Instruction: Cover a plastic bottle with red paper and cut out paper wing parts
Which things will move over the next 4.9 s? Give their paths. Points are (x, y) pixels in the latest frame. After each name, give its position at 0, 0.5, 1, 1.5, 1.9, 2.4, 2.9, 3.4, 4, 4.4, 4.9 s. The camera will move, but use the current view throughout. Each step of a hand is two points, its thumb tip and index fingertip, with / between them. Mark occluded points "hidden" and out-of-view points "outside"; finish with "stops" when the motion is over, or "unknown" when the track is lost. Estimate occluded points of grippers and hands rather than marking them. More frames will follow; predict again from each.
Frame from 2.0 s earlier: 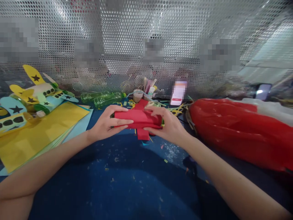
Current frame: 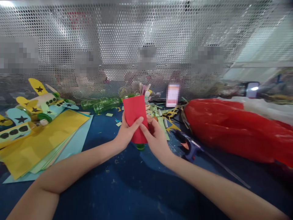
green bottle wrapped in red paper: (136, 120) (126, 120) (119, 123) (121, 126) (121, 126) (121, 128) (121, 127) (124, 132) (125, 135) stops
blue hot glue gun: (191, 146) (191, 146) (188, 144) (203, 135) (183, 119) (179, 117) (176, 114) (161, 130) (163, 134) (165, 136) (162, 138)
left hand: (141, 116)/(132, 109) (128, 114)/(128, 115) (118, 115)/(125, 121) (121, 118)/(128, 123) (121, 118)/(127, 123) (122, 119)/(127, 124) (122, 119)/(127, 124) (123, 124)/(131, 130) (126, 127)/(132, 129) stops
right hand: (140, 123)/(142, 123) (139, 128)/(137, 125) (182, 147)/(199, 160) (195, 139)/(195, 137) (179, 117)/(181, 121) (172, 114)/(174, 116) (168, 113)/(168, 119) (154, 132)/(155, 142) (152, 139)/(161, 154) (153, 140)/(159, 150) (151, 142)/(152, 146)

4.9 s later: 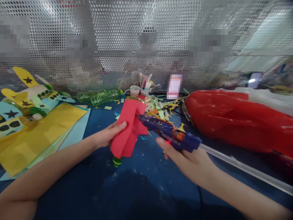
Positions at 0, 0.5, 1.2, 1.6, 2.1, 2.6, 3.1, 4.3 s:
green bottle wrapped in red paper: (127, 128) (124, 123) (123, 119) (120, 115) (119, 115) (119, 116) (118, 117) (121, 122)
blue hot glue gun: (173, 134) (156, 149) (150, 157) (180, 124) (177, 128) (175, 131) (184, 129) (184, 129)
left hand: (127, 121)/(134, 125) (125, 115)/(130, 118) (121, 111)/(129, 117) (117, 107)/(126, 115) (118, 109)/(124, 113) (117, 108)/(122, 111) (117, 110)/(116, 110) (121, 116)/(123, 113)
right hand: (156, 138)/(157, 141) (146, 152)/(153, 160) (144, 160)/(153, 171) (165, 123)/(162, 132) unknown

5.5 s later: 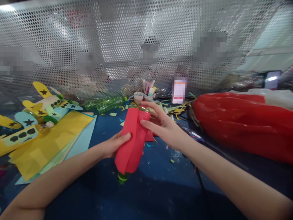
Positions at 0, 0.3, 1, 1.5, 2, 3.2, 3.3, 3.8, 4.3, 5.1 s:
green bottle wrapped in red paper: (132, 141) (132, 140) (132, 138) (133, 139) (133, 139) (142, 119) (142, 118) (141, 121) stops
left hand: (129, 132)/(141, 137) (131, 135)/(141, 137) (131, 132)/(142, 135) (137, 136)/(141, 131) (140, 140)/(139, 131) (137, 136)/(132, 116) (137, 137)/(132, 115) (132, 132)/(128, 119) (136, 136)/(129, 120) (134, 136)/(129, 119)
right hand: (141, 120)/(139, 105) (140, 120)/(139, 104) (141, 116)/(140, 104) (141, 117)/(139, 106) (141, 117)/(138, 108) (154, 102)/(154, 102) (155, 101)/(156, 102) (153, 107)/(154, 107) (139, 121)/(140, 116) (139, 124)/(139, 120)

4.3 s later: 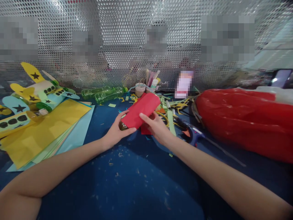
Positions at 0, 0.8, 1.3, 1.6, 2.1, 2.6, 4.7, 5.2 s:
green bottle wrapped in red paper: (141, 111) (142, 112) (143, 113) (143, 114) (143, 114) (146, 111) (121, 120) (122, 118)
left hand: (136, 129)/(129, 111) (134, 128)/(130, 110) (135, 129)/(132, 112) (137, 131)/(132, 114) (136, 130)/(131, 113) (132, 122)/(123, 111) unknown
right hand: (140, 112)/(142, 108) (140, 116)/(140, 112) (142, 115)/(140, 111) (143, 115)/(141, 111) (151, 109)/(147, 108) (163, 106)/(151, 107) (128, 135)/(131, 114) (127, 134)/(132, 115)

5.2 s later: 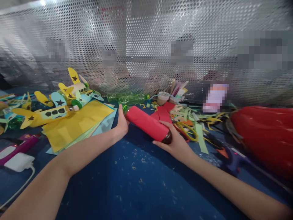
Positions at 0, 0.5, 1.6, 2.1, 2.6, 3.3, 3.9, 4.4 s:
green bottle wrapped in red paper: (147, 124) (149, 124) (145, 126) (140, 120) (129, 109) (131, 112) stops
red paper strip: (164, 116) (164, 116) (164, 116) (164, 116) (165, 123) (142, 144) (142, 140) (155, 129)
left hand: (120, 105)/(132, 107) (124, 105)/(126, 107) (120, 111)/(121, 113) (120, 115)/(119, 107) (112, 114)/(109, 105) (140, 126)/(140, 125) (131, 120)/(136, 121) (131, 117)/(134, 115)
right hand: (152, 141)/(158, 123) (158, 136)/(161, 122) (155, 139)/(158, 124) (152, 132)/(157, 112) (162, 131)/(164, 123) (144, 162)/(138, 144) (146, 152)/(148, 162) unknown

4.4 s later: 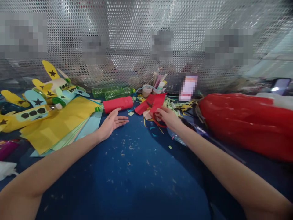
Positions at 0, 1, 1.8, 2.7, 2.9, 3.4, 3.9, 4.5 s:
red paper strip: (137, 120) (157, 101) stops
red paper strip: (144, 106) (133, 121) (134, 141) (136, 158) stops
white marker pen: hidden hidden (175, 108) (138, 123) (146, 132) (146, 132) (149, 128) (146, 126)
left hand: (118, 110)/(121, 108) (122, 114)/(124, 113) (136, 141)/(138, 138) (132, 128)/(134, 127) (135, 134)/(137, 135) (137, 135)/(137, 137) (136, 131)/(131, 128) (142, 124)/(149, 121)

